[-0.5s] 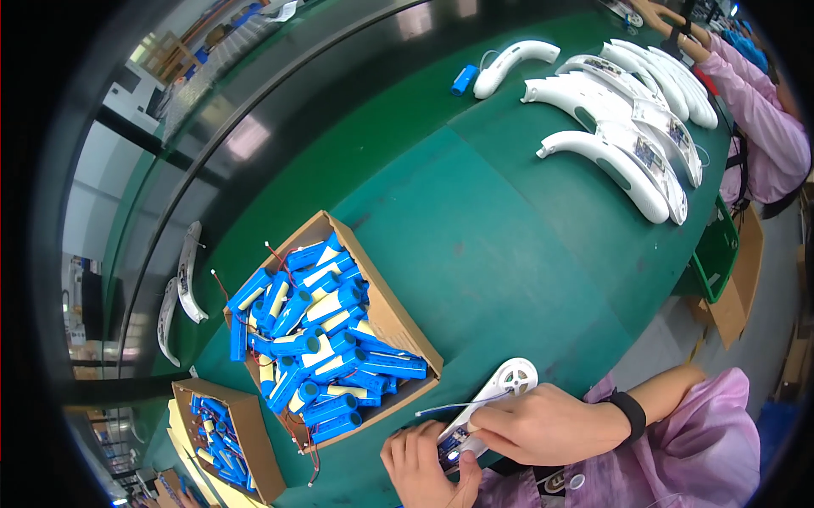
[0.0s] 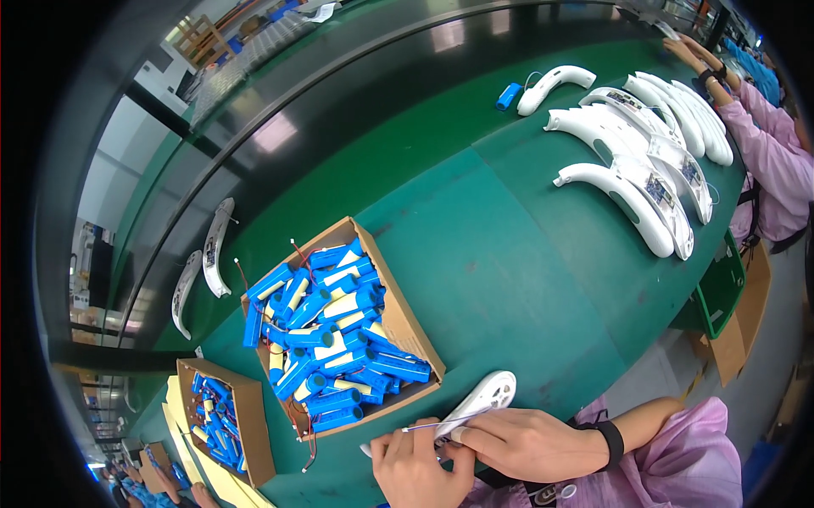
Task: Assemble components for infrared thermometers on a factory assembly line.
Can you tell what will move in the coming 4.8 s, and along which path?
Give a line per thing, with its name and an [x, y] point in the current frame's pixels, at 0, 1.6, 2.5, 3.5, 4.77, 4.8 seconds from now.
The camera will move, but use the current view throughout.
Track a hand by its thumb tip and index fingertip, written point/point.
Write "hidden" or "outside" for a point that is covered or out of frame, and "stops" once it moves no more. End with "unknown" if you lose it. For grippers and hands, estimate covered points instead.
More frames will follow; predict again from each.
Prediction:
white thermometer shell with round perforated end: [455, 420] [436, 430] [440, 420] [431, 422] [438, 425] [438, 426]
left hand: [456, 443]/[442, 428] [429, 446]/[422, 421] [433, 429]/[423, 415] [425, 432]/[413, 414] [437, 445]/[420, 419] [437, 446]/[420, 419]
right hand: [478, 454]/[464, 439] [456, 434]/[462, 425] [458, 432]/[450, 423] [441, 425]/[451, 419] [441, 436]/[451, 433] [442, 436]/[451, 434]

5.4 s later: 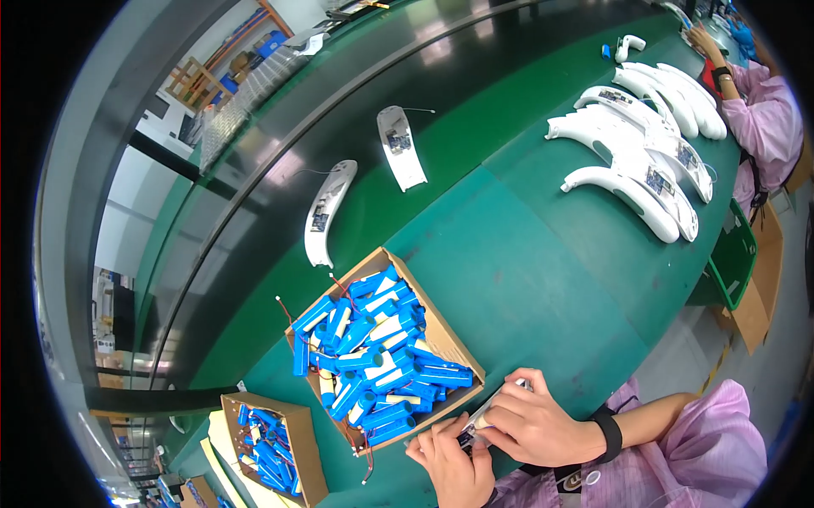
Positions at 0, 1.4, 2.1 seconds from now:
curved white thermometer shell with circuit board: [399, 147] [558, 245] [568, 259]
left hand: [478, 440]/[461, 420] [489, 430]/[471, 413] [491, 436]/[477, 428]
right hand: [484, 432]/[489, 427] [606, 268]/[591, 244] [520, 425]/[501, 402]

